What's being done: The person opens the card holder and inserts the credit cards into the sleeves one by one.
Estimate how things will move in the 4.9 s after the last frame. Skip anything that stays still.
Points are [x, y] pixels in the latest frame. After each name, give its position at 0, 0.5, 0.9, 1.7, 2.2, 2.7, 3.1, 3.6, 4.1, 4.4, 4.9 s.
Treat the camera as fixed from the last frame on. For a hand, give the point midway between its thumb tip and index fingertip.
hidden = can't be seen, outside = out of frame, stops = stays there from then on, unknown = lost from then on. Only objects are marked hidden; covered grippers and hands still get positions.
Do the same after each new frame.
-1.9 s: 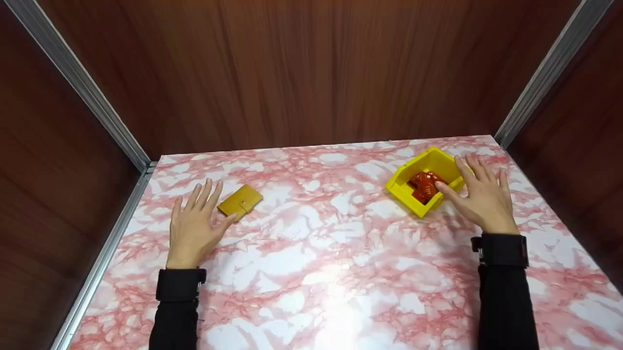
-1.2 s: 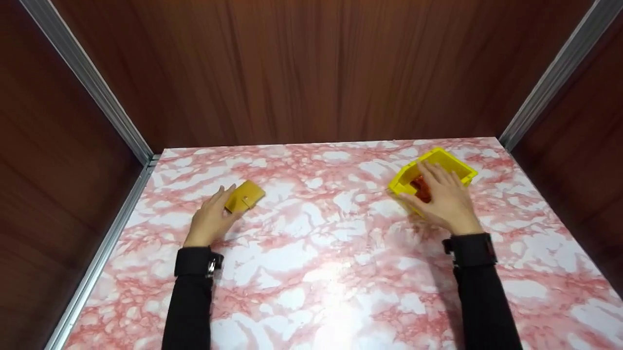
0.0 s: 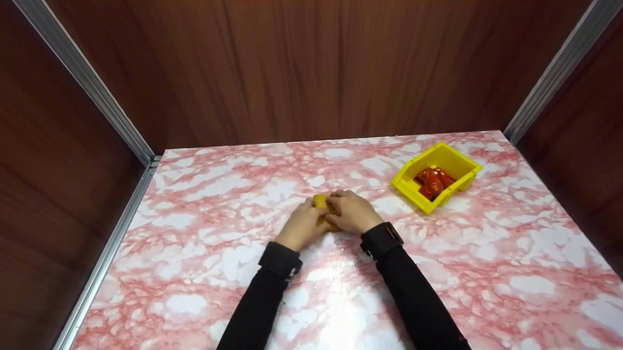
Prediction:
left hand: [334, 215] [341, 218] [342, 217] [342, 217] [341, 217] [336, 213] [336, 206] [315, 208] [312, 216] stops
right hand: [330, 203] [338, 207] [343, 206] [369, 202] [371, 208] [372, 209] [373, 206] [374, 206] [381, 205] [382, 206] [403, 172]

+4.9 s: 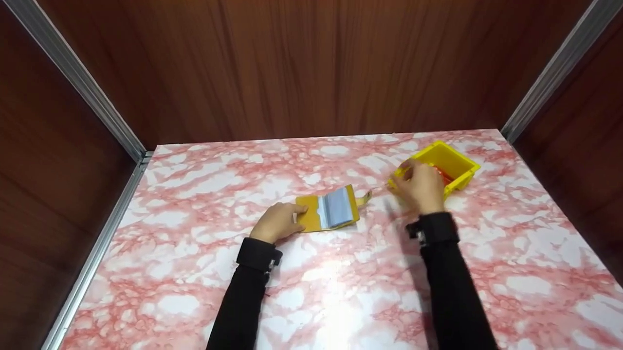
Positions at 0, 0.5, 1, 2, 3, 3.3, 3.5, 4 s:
red VIP credit card: hidden hidden hidden [428, 164] [417, 159] [417, 155] [415, 161] [410, 168]
right hand: [400, 170] [435, 169] [431, 180] [440, 170] [415, 146] [420, 142] [422, 146] [419, 156]

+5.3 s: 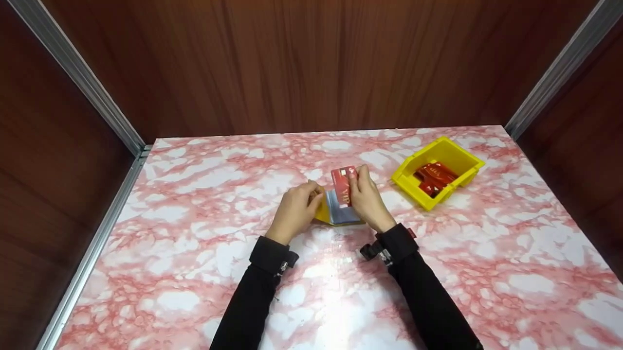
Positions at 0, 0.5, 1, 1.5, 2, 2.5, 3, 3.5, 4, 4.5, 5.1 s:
red VIP credit card: [343, 186] [324, 196] [317, 198] [314, 204] [326, 203] [328, 205] [333, 206] [340, 205] [341, 206] [344, 206] [347, 207]
left hand: [328, 191] [323, 188] [315, 190] [314, 194] [326, 193] [327, 196] [332, 197] [340, 195] [336, 196] [339, 198] [344, 204]
right hand: [354, 173] [335, 182] [348, 198] [355, 202] stops

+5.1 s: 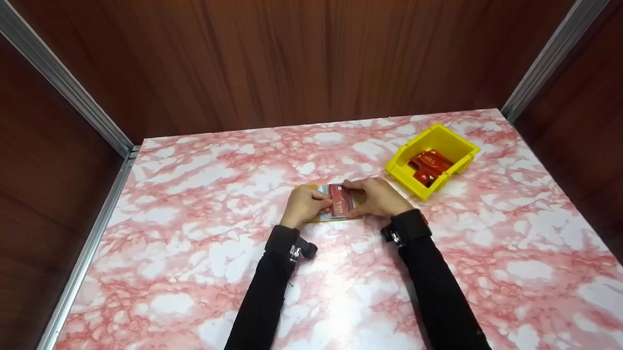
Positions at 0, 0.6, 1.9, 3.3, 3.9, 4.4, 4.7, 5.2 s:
red VIP credit card: [341, 200] [342, 200] [330, 204] [310, 205] [314, 203] stops
left hand: [337, 198] [336, 198] [313, 200] stops
right hand: [348, 196] [348, 196] [348, 184] [320, 199] [384, 140] [436, 144] [432, 161] [431, 165]

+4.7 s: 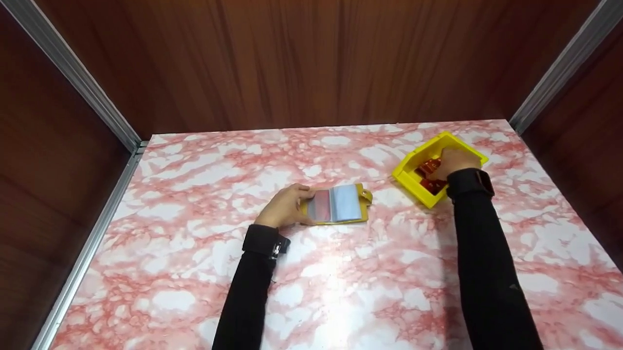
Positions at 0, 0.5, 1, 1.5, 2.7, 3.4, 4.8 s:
red VIP credit card: hidden hidden [428, 166] [439, 152] [439, 154] [452, 148] [333, 189]
right hand: [439, 169] [438, 173] [435, 170] [443, 147] [452, 139] [474, 133] [346, 172]

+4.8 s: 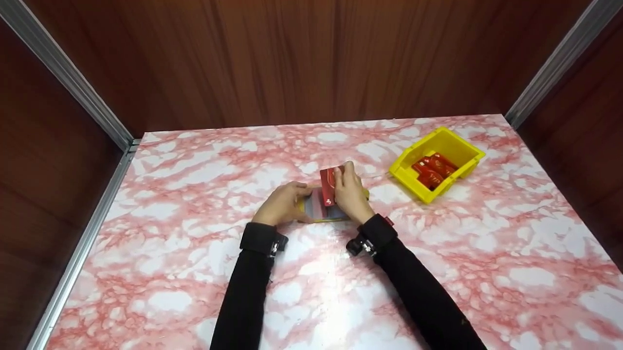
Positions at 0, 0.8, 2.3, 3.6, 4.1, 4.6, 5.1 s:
red VIP credit card: [330, 186] [337, 189] [335, 199] [335, 204] [337, 207] [334, 200] [332, 202]
right hand: [343, 168] [346, 174] [339, 184] [342, 192] [341, 195] [339, 188] [338, 186]

